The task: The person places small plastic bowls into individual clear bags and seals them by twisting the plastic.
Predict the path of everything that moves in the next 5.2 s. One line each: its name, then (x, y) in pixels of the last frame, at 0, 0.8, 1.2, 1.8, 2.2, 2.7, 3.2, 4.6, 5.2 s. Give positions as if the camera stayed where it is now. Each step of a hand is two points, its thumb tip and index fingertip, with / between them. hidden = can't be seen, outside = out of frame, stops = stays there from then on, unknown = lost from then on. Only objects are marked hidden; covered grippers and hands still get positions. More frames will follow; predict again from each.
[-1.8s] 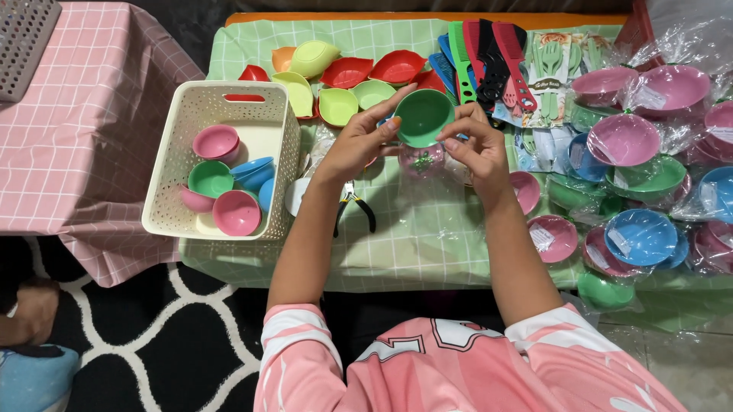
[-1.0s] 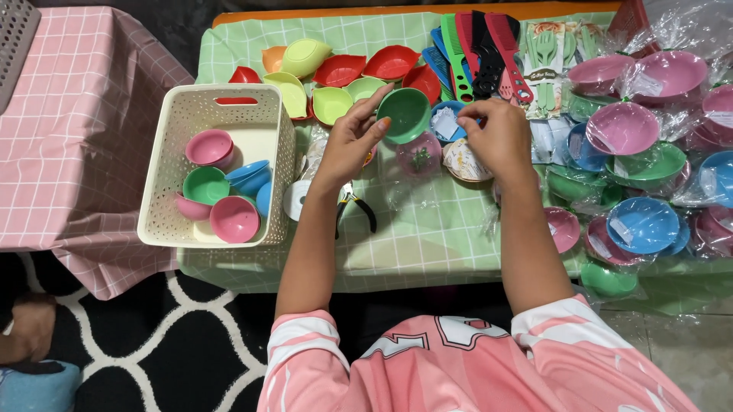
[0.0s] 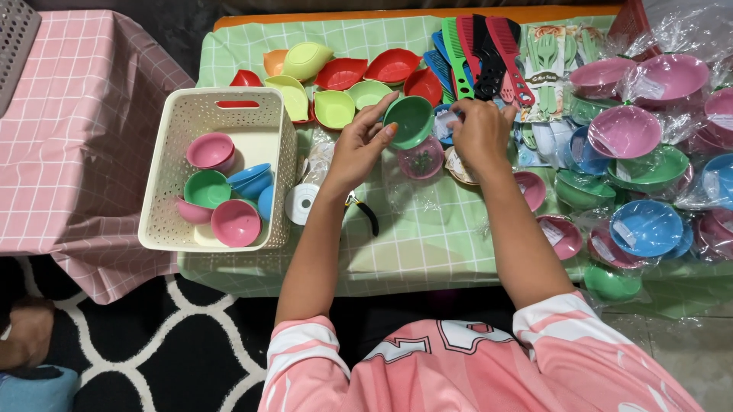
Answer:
small green plastic bowl: (408, 122) (408, 122) (409, 123) (420, 140) (420, 131) (420, 130) (417, 144) (407, 187) (385, 186)
clear plastic bag: (412, 185) (414, 186) (415, 186) (417, 200) (416, 191) (421, 189) (418, 192) (406, 182) (390, 172)
small white paper label: hidden (448, 103) (459, 104) (418, 132) (417, 131) (418, 128) (417, 138) (404, 184) (384, 180)
left hand: (394, 126)/(392, 93) (393, 126)/(391, 95) (395, 128)/(392, 96) (410, 143)/(410, 108) (410, 132)/(408, 104) (406, 130)/(402, 96) (407, 133)/(406, 118) (404, 129)/(398, 130) (398, 122)/(390, 123)
right hand: (454, 126)/(454, 115) (444, 117)/(449, 113) (461, 104)/(458, 86) (421, 124)/(422, 125) (442, 111)/(436, 97) (436, 122)/(435, 100) (433, 125)/(434, 121) (416, 150)/(413, 153) (400, 163)/(415, 154)

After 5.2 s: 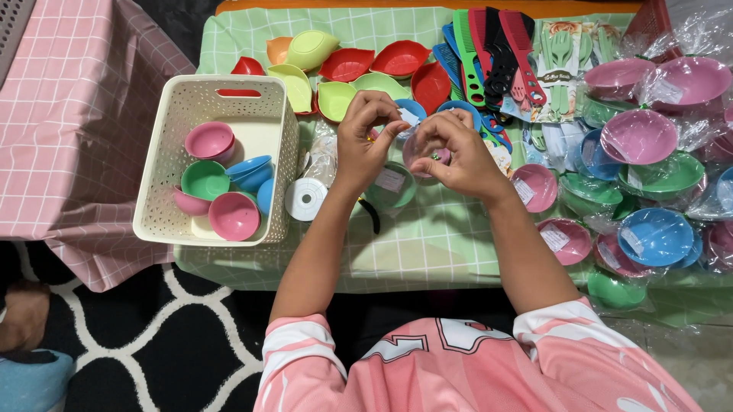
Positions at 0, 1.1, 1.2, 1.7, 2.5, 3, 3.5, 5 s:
small green plastic bowl: (391, 187) (408, 141) (412, 145) (402, 127) (417, 148) (414, 165) (422, 154) (420, 158)
clear plastic bag: (396, 172) (434, 130) (437, 134) (417, 109) (418, 132) (419, 155) (422, 149) (418, 144)
small white paper label: (389, 180) hidden hidden (409, 116) (413, 148) (423, 171) (422, 161) hidden
left hand: (407, 120)/(399, 120) (440, 149)/(420, 103) (443, 156)/(425, 108) (441, 144)/(395, 111) (401, 115)/(388, 114) (433, 143)/(400, 112) (420, 138)/(383, 111) (412, 115)/(416, 113)
right hand: (407, 162)/(423, 154) (477, 109)/(482, 79) (462, 113)/(464, 99) (472, 122)/(471, 65) (441, 113)/(420, 115) (424, 135)/(415, 146) (430, 127)/(416, 135) (426, 128)/(425, 137)

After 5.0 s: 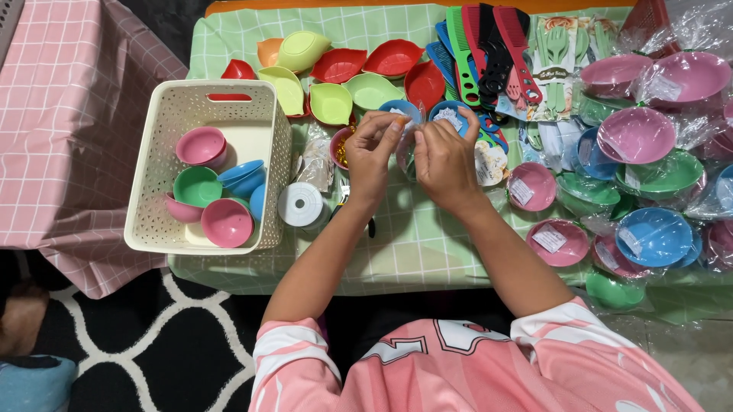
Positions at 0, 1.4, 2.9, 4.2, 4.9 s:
small green plastic bowl: (411, 162) hidden hidden (373, 130) (401, 149)
clear plastic bag: (409, 149) (404, 137) hidden (369, 119) (401, 137)
small white paper label: hidden hidden hidden (373, 142) (393, 162)
green metallic twist tie: hidden hidden hidden (419, 160) (436, 119)
left hand: (402, 120)/(406, 117) (406, 135)/(402, 113) (431, 151)/(442, 130) (365, 103)/(380, 106) (402, 121)/(415, 119)
right hand: (417, 132)/(417, 141) (397, 156)/(406, 157) (422, 125)/(422, 117) (427, 163)/(428, 158) (439, 124)/(433, 120)

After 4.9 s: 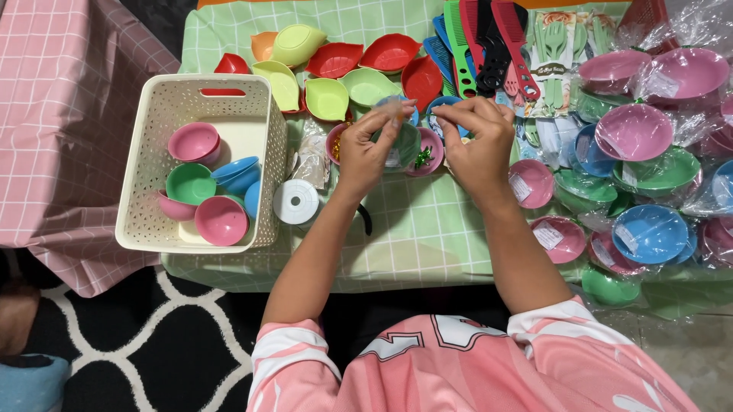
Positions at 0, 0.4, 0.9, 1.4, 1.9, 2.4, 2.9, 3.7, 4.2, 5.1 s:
small green plastic bowl: (400, 144) (410, 154) (407, 176) (409, 167) (400, 148) (391, 142) (402, 152) (397, 153) (394, 153) (414, 159)
clear plastic bag: (400, 133) (412, 143) (412, 169) (415, 161) (410, 147) (401, 138) (414, 138) (431, 133) (426, 131) (423, 153)
small white paper label: (392, 158) (395, 169) (399, 183) (402, 179) hidden hidden hidden hidden hidden hidden
green metallic twist tie: (435, 114) (422, 124) (421, 146) (422, 140) (415, 135) (413, 131) (419, 127) (423, 131) (421, 131) (428, 132)
left hand: (401, 116)/(414, 114) (415, 125)/(423, 118) (425, 152)/(407, 80) (419, 146)/(412, 90) (411, 142)/(409, 113) (407, 134)/(401, 123) (423, 139)/(410, 124) (422, 143)/(422, 139) (415, 135)/(406, 136) (434, 144)/(431, 143)
right hand: (438, 120)/(432, 115) (420, 130)/(423, 111) (413, 161)/(413, 118) (413, 154)/(428, 144) (407, 151)/(421, 147) (407, 133)/(420, 128) (421, 122)/(432, 120) (423, 122)/(421, 108) (425, 125)/(435, 102) (422, 119)/(432, 118)

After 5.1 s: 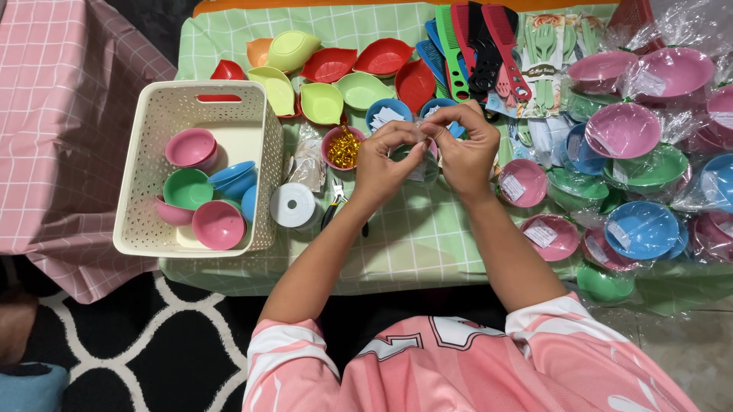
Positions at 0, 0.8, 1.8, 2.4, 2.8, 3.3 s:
small green plastic bowl: (408, 160) (411, 160) (414, 159) (408, 154) (492, 163) (732, 136)
clear plastic bag: (417, 154) (416, 155) (415, 150) (406, 140) (492, 149) outside
small white paper label: hidden hidden hidden (412, 163) (490, 179) (710, 153)
left hand: (428, 145)/(425, 144) (422, 144)/(421, 149) (417, 142)/(419, 140) (383, 123)/(399, 111) (401, 132)/(401, 98) (416, 139)/(418, 119)
right hand: (415, 121)/(425, 120) (408, 129)/(411, 129) (418, 128)/(428, 116) (408, 142)/(416, 93) (501, 146)/(511, 129) outside

